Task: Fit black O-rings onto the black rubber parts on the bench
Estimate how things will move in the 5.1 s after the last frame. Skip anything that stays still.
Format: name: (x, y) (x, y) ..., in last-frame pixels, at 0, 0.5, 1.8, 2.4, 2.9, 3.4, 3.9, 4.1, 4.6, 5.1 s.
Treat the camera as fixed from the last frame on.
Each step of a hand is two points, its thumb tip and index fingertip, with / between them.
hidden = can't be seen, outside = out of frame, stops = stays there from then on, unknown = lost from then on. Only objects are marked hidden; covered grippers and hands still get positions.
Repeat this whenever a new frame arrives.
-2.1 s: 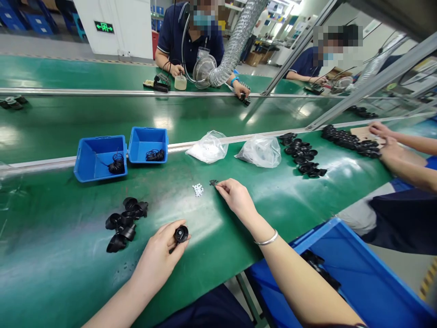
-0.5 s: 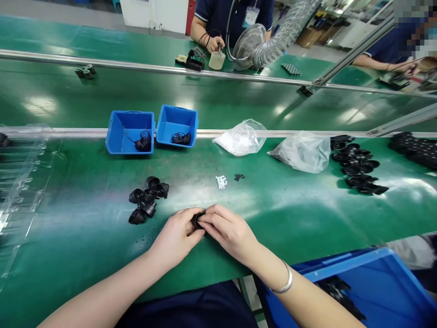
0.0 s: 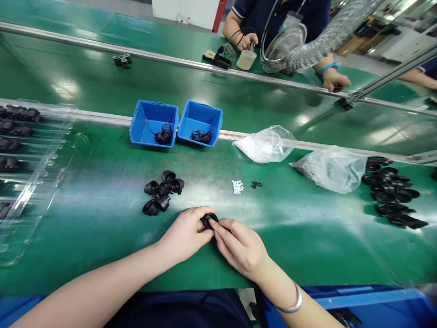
black rubber cup part: (210, 220) (210, 219) (421, 219) (421, 219) (410, 200) hidden hidden hidden hidden hidden
black rubber cup part: (177, 186) (177, 186) (186, 186) (199, 203) (207, 208) (214, 214) (207, 217) (207, 217) (209, 218) (211, 220)
tiny white insert: hidden hidden hidden (244, 190) (265, 191) (291, 192) (213, 215) hidden hidden hidden
left hand: (210, 231)/(218, 216) (213, 227)/(221, 215) (183, 191)/(189, 177) (202, 210)/(209, 199) unknown
right hand: (219, 236)/(209, 221) (226, 228)/(220, 212) (259, 190)/(256, 194) (252, 192)/(249, 195) (376, 194)/(374, 192) (296, 196)/(288, 199) (220, 219)/(215, 219) (217, 224)/(210, 220) (225, 222)/(218, 221) (269, 185)/(263, 185)

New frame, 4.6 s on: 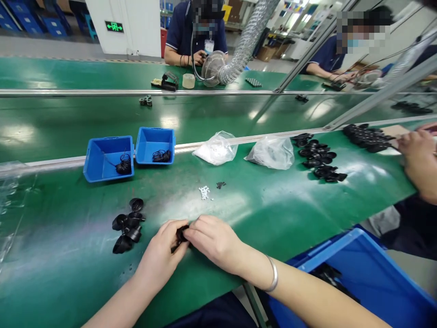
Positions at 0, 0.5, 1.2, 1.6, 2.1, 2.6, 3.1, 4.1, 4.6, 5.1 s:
black rubber cup part: (182, 234) (185, 235) (185, 233) (187, 233) (190, 233) (189, 232) (188, 234) (293, 172) hidden hidden
black rubber cup part: (137, 205) (137, 205) (137, 205) (137, 205) (137, 205) (137, 205) (137, 205) (135, 202) (157, 209) (185, 239)
tiny black O-ring: hidden (224, 183) (183, 232) (182, 234) hidden hidden hidden hidden hidden hidden
left hand: (183, 238)/(189, 225) (189, 239)/(192, 227) (188, 242)/(190, 229) (184, 244)/(189, 228) (183, 244)/(188, 229) (183, 244)/(188, 227) (185, 235)/(191, 229) (146, 211)/(143, 197) (160, 215)/(162, 201) (198, 245)/(193, 229)
right hand: (192, 234)/(188, 235) (228, 184)/(226, 186) (188, 234)/(184, 235) (190, 239)/(181, 235) (194, 243)/(179, 232) (192, 244)/(176, 232) (198, 232)/(185, 220) (255, 188)/(257, 186) (214, 199)/(215, 200) (214, 199)/(216, 203)

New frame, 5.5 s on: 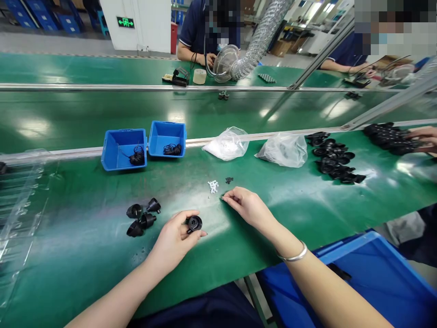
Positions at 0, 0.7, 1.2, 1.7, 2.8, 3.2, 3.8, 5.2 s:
black rubber cup part: (194, 223) (195, 224) (196, 226) (194, 222) (195, 222) (195, 223) (195, 222) (307, 172)
tiny white insert: (221, 198) (195, 225) hidden hidden hidden hidden hidden hidden
left hand: (203, 232)/(199, 215) (195, 234)/(201, 216) (194, 232)/(202, 213) (198, 229)/(199, 212) (199, 229)/(199, 213) (198, 231)/(200, 214) (194, 229)/(198, 211) (162, 206)/(156, 191)
right hand: (225, 196)/(226, 201) (200, 230)/(197, 229) (201, 230)/(196, 228) (225, 195)/(222, 197) (206, 217)/(203, 218) (200, 224)/(195, 223) (202, 236)/(191, 223) (301, 179)/(311, 174)

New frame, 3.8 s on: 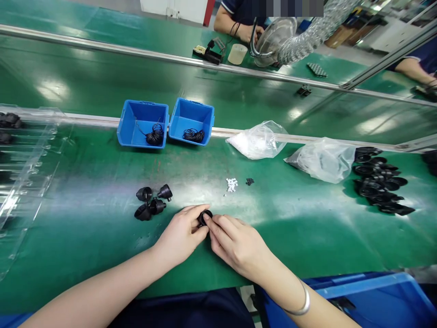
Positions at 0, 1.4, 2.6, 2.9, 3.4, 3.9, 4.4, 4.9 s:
black rubber cup part: (206, 218) (349, 190) hidden hidden hidden hidden hidden hidden
black rubber cup part: (165, 192) (165, 187) (207, 227) (207, 228) (208, 228) (206, 226) (204, 221) (204, 223)
tiny white insert: hidden hidden (224, 195) (228, 195) (224, 196) (229, 197) (221, 212) hidden
left hand: (205, 226)/(212, 208) (176, 196)/(171, 177) (213, 238)/(220, 224) (214, 239)/(220, 223) (213, 240)/(220, 223) (213, 237)/(217, 220) (211, 232)/(215, 215) (203, 231)/(214, 213)
right hand: (212, 234)/(203, 219) (339, 196)/(352, 192) (227, 196)/(228, 199) (233, 197)/(232, 200) (228, 197)/(229, 200) (232, 199)/(230, 202) (226, 212)/(223, 215) (212, 229)/(206, 226)

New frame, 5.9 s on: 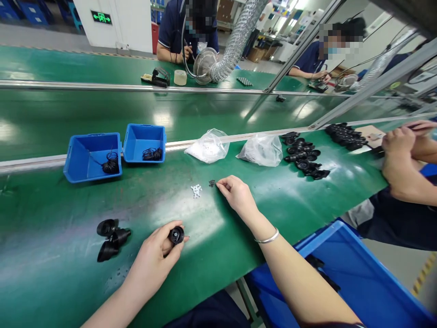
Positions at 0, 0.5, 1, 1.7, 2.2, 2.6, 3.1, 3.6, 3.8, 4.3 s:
black rubber cup part: (176, 235) (175, 234) (175, 235) (171, 233) (181, 246) (244, 190) hidden hidden hidden hidden
black rubber cup part: (120, 236) (120, 236) (120, 236) (120, 236) (120, 236) (127, 231) (135, 225) (171, 242) (176, 255) (163, 244)
tiny black O-ring: (216, 183) (174, 233) (173, 234) hidden hidden hidden hidden hidden hidden hidden
left hand: (181, 242)/(183, 226) (180, 243)/(183, 226) (177, 245)/(183, 226) (177, 238)/(182, 225) (175, 239)/(182, 222) (140, 225)/(133, 209) (134, 231)/(137, 217) (182, 240)/(184, 242) (185, 236)/(188, 250) (168, 223)/(181, 234)
right hand: (218, 183)/(219, 188) (179, 234)/(175, 235) (184, 239)/(172, 236) (190, 232)/(176, 219) (180, 250)/(168, 232) (243, 194)/(246, 185) (238, 186)/(237, 182) (203, 194)/(205, 200) (202, 194)/(203, 198) (203, 193)/(202, 196)

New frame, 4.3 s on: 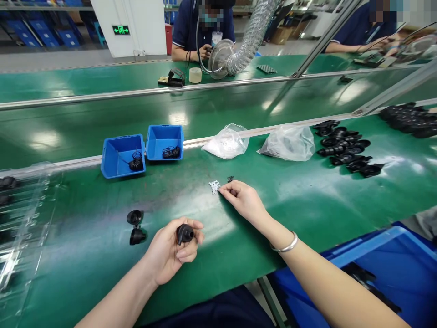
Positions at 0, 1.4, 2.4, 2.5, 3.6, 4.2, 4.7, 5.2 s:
black rubber cup part: (184, 234) (188, 226) (195, 226) (194, 226) (181, 225) (180, 226) (254, 194) (302, 187)
black rubber cup part: (138, 236) (138, 236) (138, 236) (138, 236) (138, 236) (138, 236) (143, 233) (147, 230)
left hand: (188, 216)/(201, 227) (192, 235)/(199, 214) (198, 234)/(200, 218) (198, 234)/(200, 217) (193, 235)/(198, 216) (192, 225)/(198, 216) (177, 224)/(172, 213) (151, 236)/(153, 231)
right hand: (222, 189)/(221, 193) (199, 232)/(191, 233) (237, 178)/(237, 181) (235, 181)/(234, 185) (201, 238)/(189, 228) (207, 228)/(195, 213) (246, 201)/(246, 189) (265, 180)/(265, 177)

